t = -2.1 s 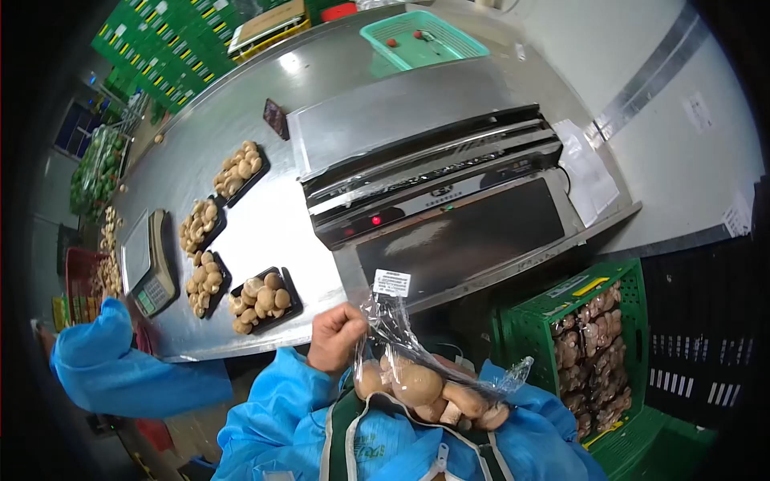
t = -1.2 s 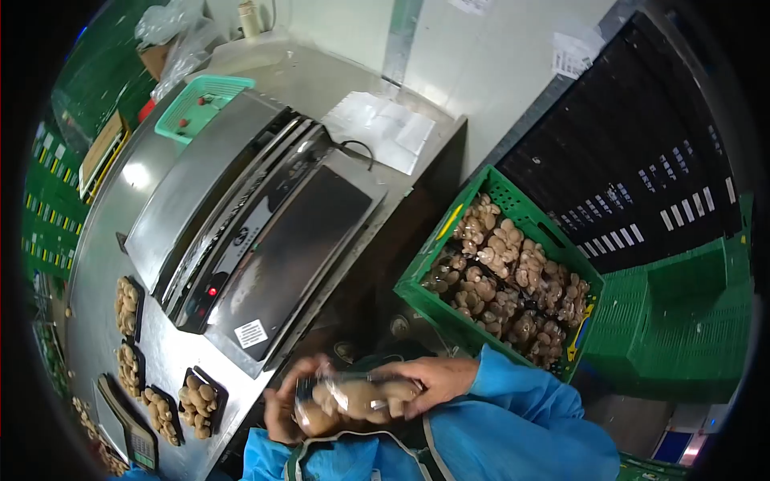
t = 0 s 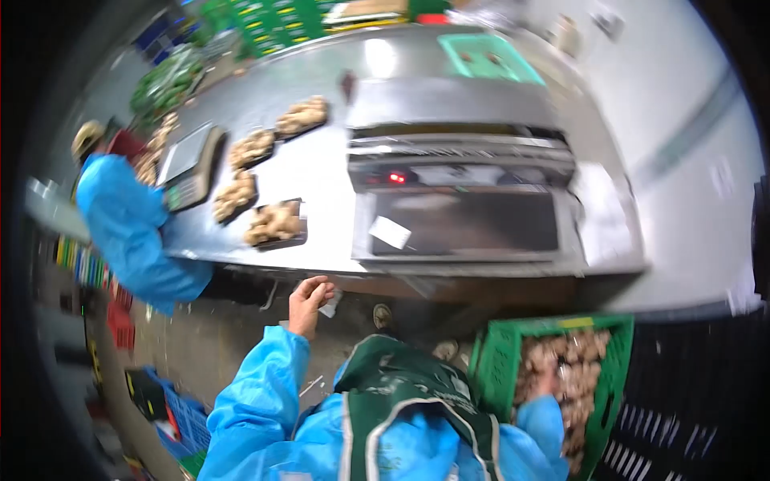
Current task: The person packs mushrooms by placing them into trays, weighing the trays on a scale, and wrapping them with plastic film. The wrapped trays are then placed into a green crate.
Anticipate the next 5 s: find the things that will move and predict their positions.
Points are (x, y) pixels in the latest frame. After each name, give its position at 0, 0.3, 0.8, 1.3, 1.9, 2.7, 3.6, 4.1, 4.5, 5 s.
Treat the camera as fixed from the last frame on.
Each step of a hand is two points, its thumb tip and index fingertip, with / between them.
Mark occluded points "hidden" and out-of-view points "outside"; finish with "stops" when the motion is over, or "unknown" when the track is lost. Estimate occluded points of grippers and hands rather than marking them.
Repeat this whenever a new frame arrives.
black tray of mushrooms: (276, 225) (276, 225) (276, 225) (276, 225) (276, 225) (278, 224) (424, 101) (438, 103) stops
sheet of clear plastic film: hidden hidden hidden hidden hidden hidden hidden (439, 137) (442, 110) (439, 68)
left hand: (323, 286)/(324, 280) (241, 247)/(235, 242) (240, 234)/(236, 228) (236, 229)/(232, 224) (237, 228)/(236, 226) (242, 214)/(253, 216) (373, 69)/(389, 86) (357, 135)/(378, 130) (367, 111)/(373, 110) (380, 64)/(404, 53)
right hand: (547, 364)/(540, 364) (517, 274)/(519, 263) (320, 106)/(318, 102) (352, 86)/(350, 87) (346, 77)/(342, 79) (297, 215)/(305, 214) (470, 96)/(464, 98) (521, 140)/(503, 134) (529, 110)/(527, 113) (496, 62)/(474, 51)

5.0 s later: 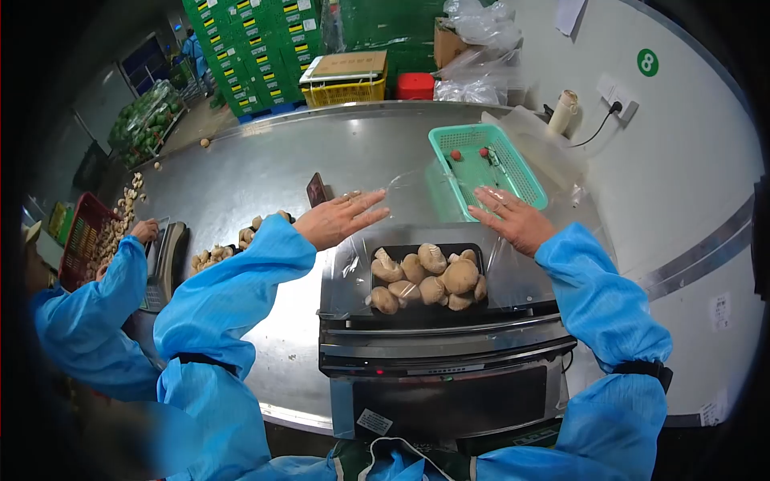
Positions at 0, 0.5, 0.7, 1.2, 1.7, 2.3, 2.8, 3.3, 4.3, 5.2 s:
black tray of mushrooms: (426, 279) (430, 300) (429, 396) (422, 413) (419, 434) outside outside outside outside hidden
sheet of clear plastic film: (431, 234) (429, 298) (428, 382) (428, 407) (425, 430) outside outside outside outside hidden
left hand: (352, 220)/(385, 208) (362, 283)/(381, 287) (367, 369)/(381, 377) (364, 403)/(370, 406) (373, 401)/(366, 401) outside outside outside outside (174, 335)/(179, 334)
right hand: (505, 219)/(479, 206) (496, 278)/(482, 272) (496, 370)/(481, 375) (489, 393)/(488, 397) (495, 438)/(491, 440) outside outside outside outside (226, 359)/(236, 347)

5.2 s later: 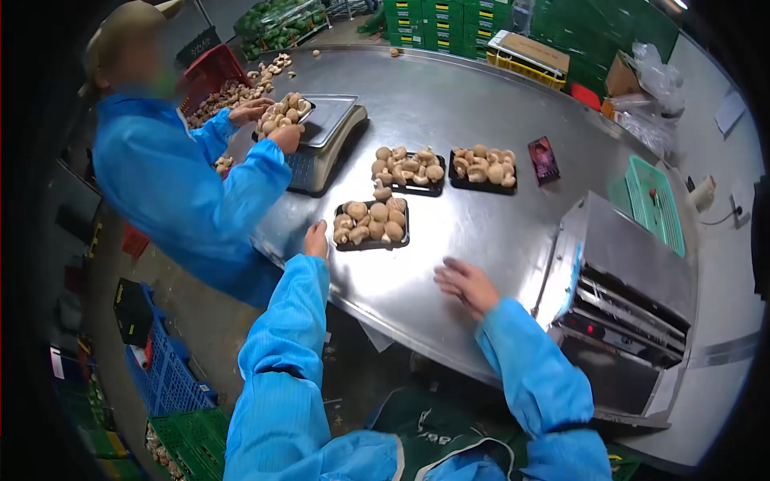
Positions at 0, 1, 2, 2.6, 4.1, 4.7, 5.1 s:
black tray of mushrooms: (372, 224) (403, 248) (406, 247) (407, 198) (308, 128) stops
left hand: (320, 220)/(320, 222) (368, 230)/(368, 231) (377, 235)/(362, 236) (365, 185)/(364, 195) (233, 120)/(238, 121) (263, 114)/(268, 118) (274, 105)/(279, 112)
right hand: (445, 272)/(445, 262) (399, 195)/(403, 185) (449, 219)/(453, 215) (446, 199)/(444, 198) (306, 131)/(307, 116) (317, 110)/(325, 97) (337, 119)/(340, 121)

